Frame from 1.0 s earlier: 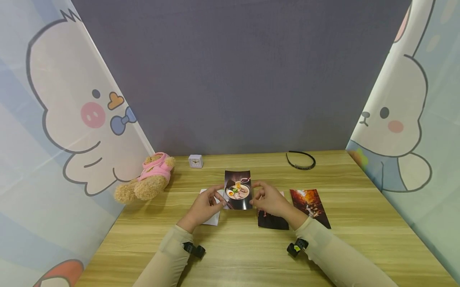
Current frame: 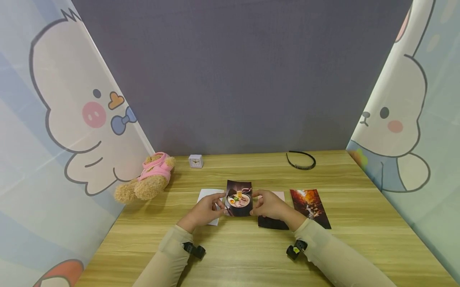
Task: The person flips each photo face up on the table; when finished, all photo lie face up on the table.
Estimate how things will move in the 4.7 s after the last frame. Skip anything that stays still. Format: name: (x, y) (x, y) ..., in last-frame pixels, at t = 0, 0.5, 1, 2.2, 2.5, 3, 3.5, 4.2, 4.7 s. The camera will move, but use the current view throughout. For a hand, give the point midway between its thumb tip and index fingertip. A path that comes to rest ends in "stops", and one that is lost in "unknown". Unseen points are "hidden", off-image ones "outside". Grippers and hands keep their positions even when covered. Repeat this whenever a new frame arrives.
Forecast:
left hand: (226, 206) (227, 210) (227, 212) (220, 208) (208, 208) (196, 209) (194, 214) (196, 217) (197, 219)
right hand: (251, 207) (252, 210) (252, 211) (246, 209) (237, 209) (226, 210) (218, 215) (214, 220) (214, 222)

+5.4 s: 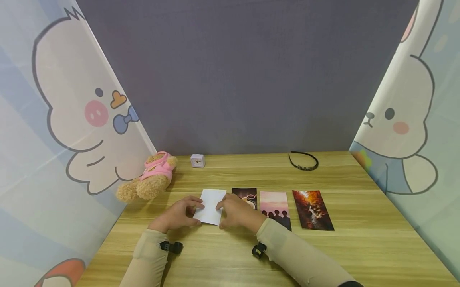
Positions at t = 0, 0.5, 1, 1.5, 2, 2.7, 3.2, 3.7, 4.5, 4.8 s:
sunset photo with white back: (210, 206) (210, 206) (212, 201) (211, 198) (207, 196) (205, 195) (207, 193) (208, 191) (210, 192) (209, 196)
left hand: (200, 220) (199, 223) (199, 213) (197, 205) (196, 202) (195, 203) (193, 208) (194, 207) (193, 202) (193, 202)
right hand: (216, 224) (216, 225) (216, 221) (217, 212) (215, 205) (215, 194) (218, 189) (221, 189) (221, 184) (221, 184)

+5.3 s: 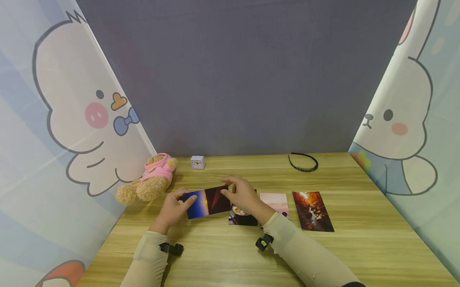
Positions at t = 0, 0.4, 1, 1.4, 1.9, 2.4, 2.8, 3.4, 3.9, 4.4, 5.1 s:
sunset photo with white back: (207, 202) (206, 203) (208, 195) (206, 190) (203, 186) (203, 180) (203, 180) (203, 180) (206, 182) (208, 184) (208, 190)
right hand: (218, 188) (218, 193) (221, 189) (223, 187) (222, 188) (220, 192) (218, 195) (217, 196) (218, 194) (218, 193) (217, 199)

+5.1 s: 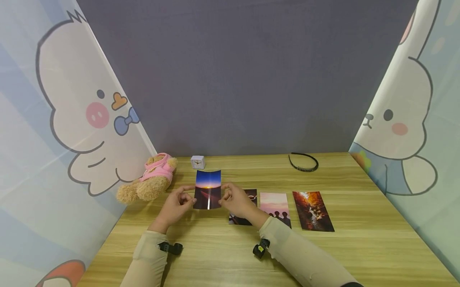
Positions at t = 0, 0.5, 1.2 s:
sunset photo with white back: (208, 190) (209, 194) (209, 199)
left hand: (193, 197) (195, 201) (195, 206)
right hand: (218, 199) (218, 204) (218, 209)

